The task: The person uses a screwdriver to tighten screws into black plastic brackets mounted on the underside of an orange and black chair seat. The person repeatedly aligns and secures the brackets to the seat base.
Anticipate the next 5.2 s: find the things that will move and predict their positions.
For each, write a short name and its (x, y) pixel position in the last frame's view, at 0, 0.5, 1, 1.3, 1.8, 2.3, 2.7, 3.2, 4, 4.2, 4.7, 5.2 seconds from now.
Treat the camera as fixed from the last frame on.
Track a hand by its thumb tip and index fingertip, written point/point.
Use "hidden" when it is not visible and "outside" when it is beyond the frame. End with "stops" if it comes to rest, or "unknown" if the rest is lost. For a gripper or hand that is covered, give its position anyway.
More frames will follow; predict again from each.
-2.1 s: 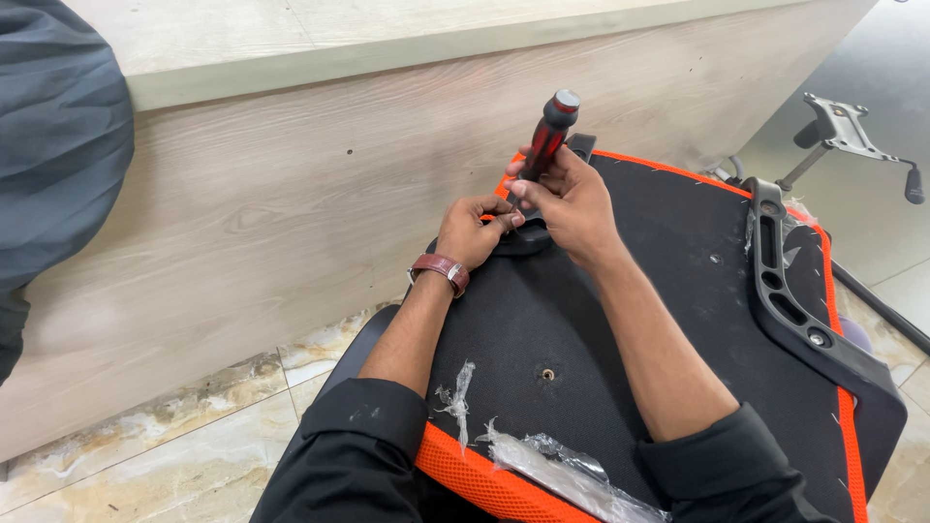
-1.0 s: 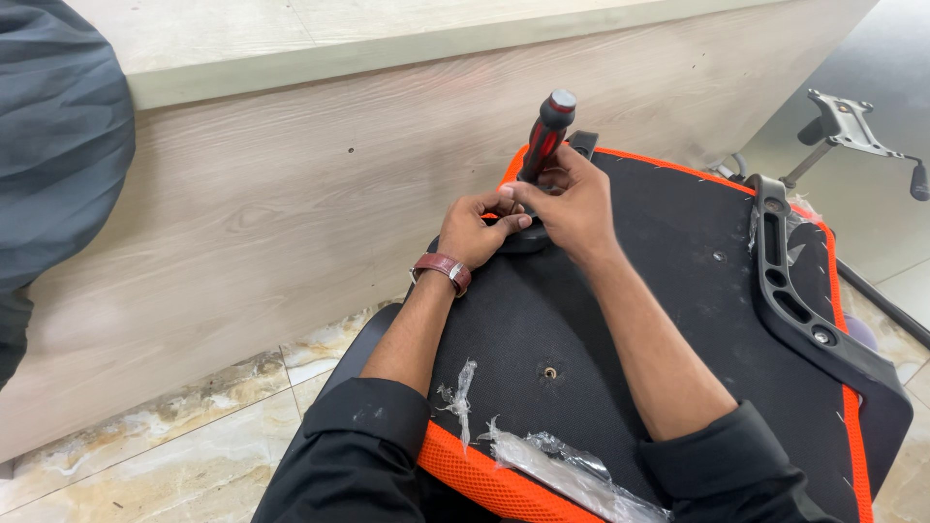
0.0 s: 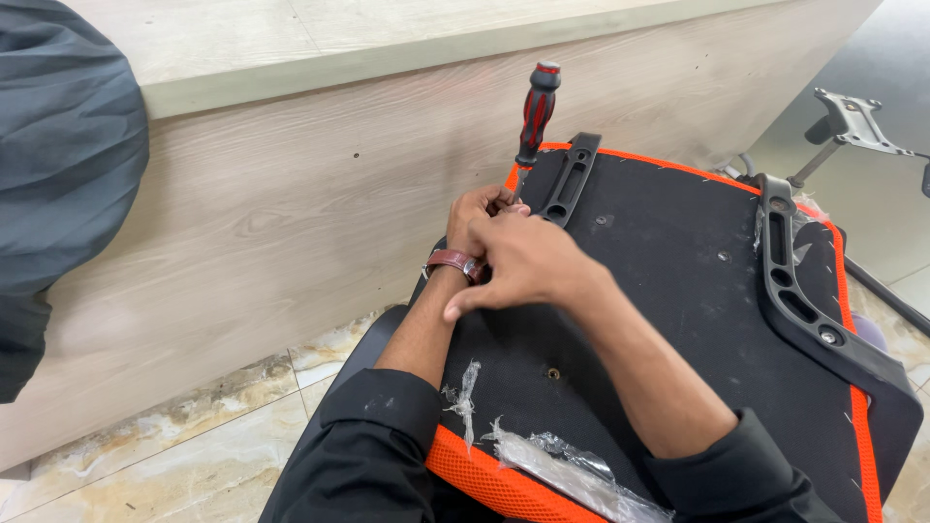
red and black screwdriver: (533, 128) (524, 126) (523, 128) (558, 141) (526, 143) (534, 138) (531, 142) (543, 148) (546, 143) (553, 151) (539, 145) (542, 141)
right hand: (453, 318)/(489, 257) (442, 254)/(454, 247) (488, 211)/(500, 195) (538, 173)/(549, 126) (516, 185)/(520, 147) (520, 190)/(521, 155) (521, 189)/(522, 166) (507, 188)/(529, 171) (520, 185)/(530, 148) (508, 187)/(532, 170) (516, 185)/(529, 158) (528, 179)/(535, 149)

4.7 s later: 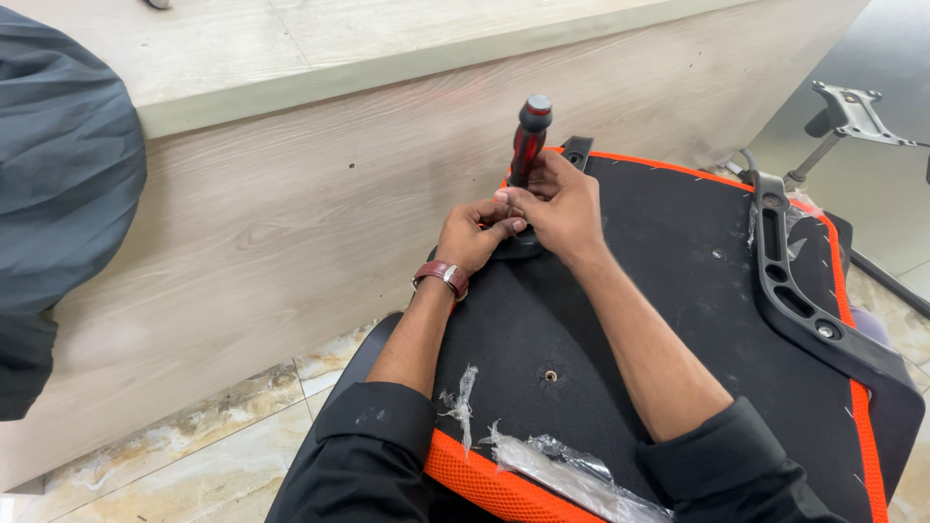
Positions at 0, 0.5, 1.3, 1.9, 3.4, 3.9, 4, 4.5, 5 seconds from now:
right hand: (505, 192)/(517, 164) (516, 185)/(522, 155) (509, 185)/(515, 155) (514, 187)/(518, 153) (507, 194)/(531, 188) (515, 185)/(513, 153) (513, 185)/(513, 152) (510, 190)/(503, 159) (501, 188)/(500, 161)

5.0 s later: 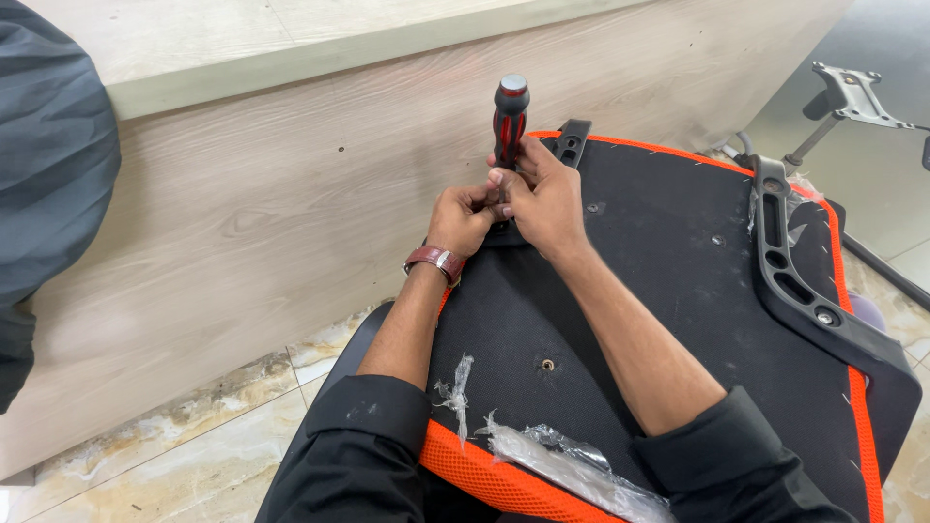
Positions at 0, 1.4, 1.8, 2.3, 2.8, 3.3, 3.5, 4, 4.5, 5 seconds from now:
red and black screwdriver: (507, 137) (544, 211) (572, 170) (592, 174) (645, 152) (651, 173) (597, 176) (609, 167) (677, 135) (674, 134)
left hand: (508, 208)/(507, 207) (541, 144)/(555, 139) (541, 139)/(551, 135) (552, 131)/(557, 128) (572, 119)/(579, 115) (581, 119)/(581, 121) (596, 124)/(593, 124) (607, 152)/(605, 135) (595, 194)/(612, 181) (572, 214)/(586, 185)
right hand: (497, 173)/(495, 145) (569, 246)/(537, 227) (572, 202)/(551, 182) (602, 211)/(574, 192) (629, 194)/(615, 164) (610, 220)/(601, 191) (558, 201)/(556, 184) (583, 176)/(612, 180) (647, 153)/(664, 120) (642, 152)/(660, 124)

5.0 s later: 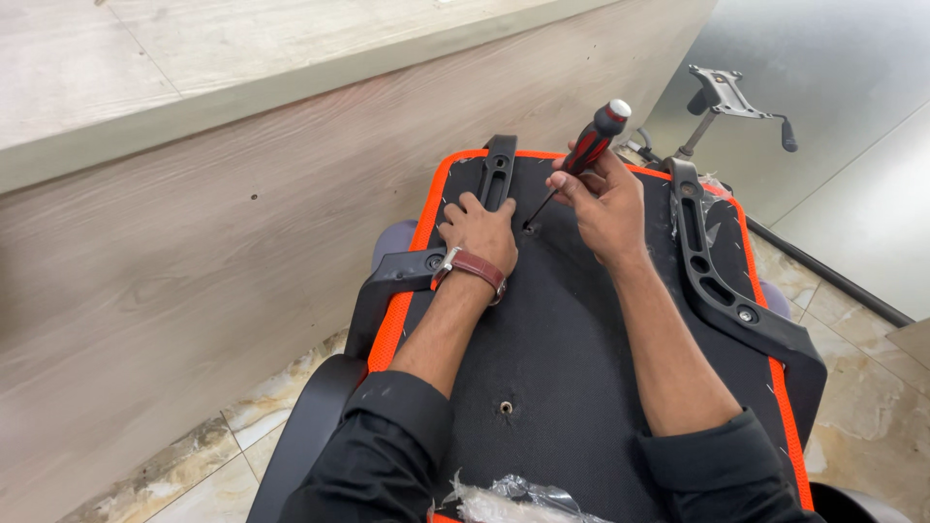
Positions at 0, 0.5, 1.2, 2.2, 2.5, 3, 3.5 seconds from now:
red and black screwdriver: (584, 153) (574, 147) (575, 146) (556, 149) (561, 148) (560, 150) (555, 144)
left hand: (499, 235)/(509, 204) (535, 229)/(542, 203) (533, 229)/(542, 205) (541, 220)/(539, 217) (539, 211)/(542, 208) (526, 210)/(531, 209) (536, 215)/(536, 212)
right hand: (556, 173)/(569, 143) (547, 173)/(560, 145) (547, 173)/(560, 155) (542, 184)/(545, 156) (547, 181)/(544, 155) (533, 192)/(543, 171) (533, 193)/(543, 168)

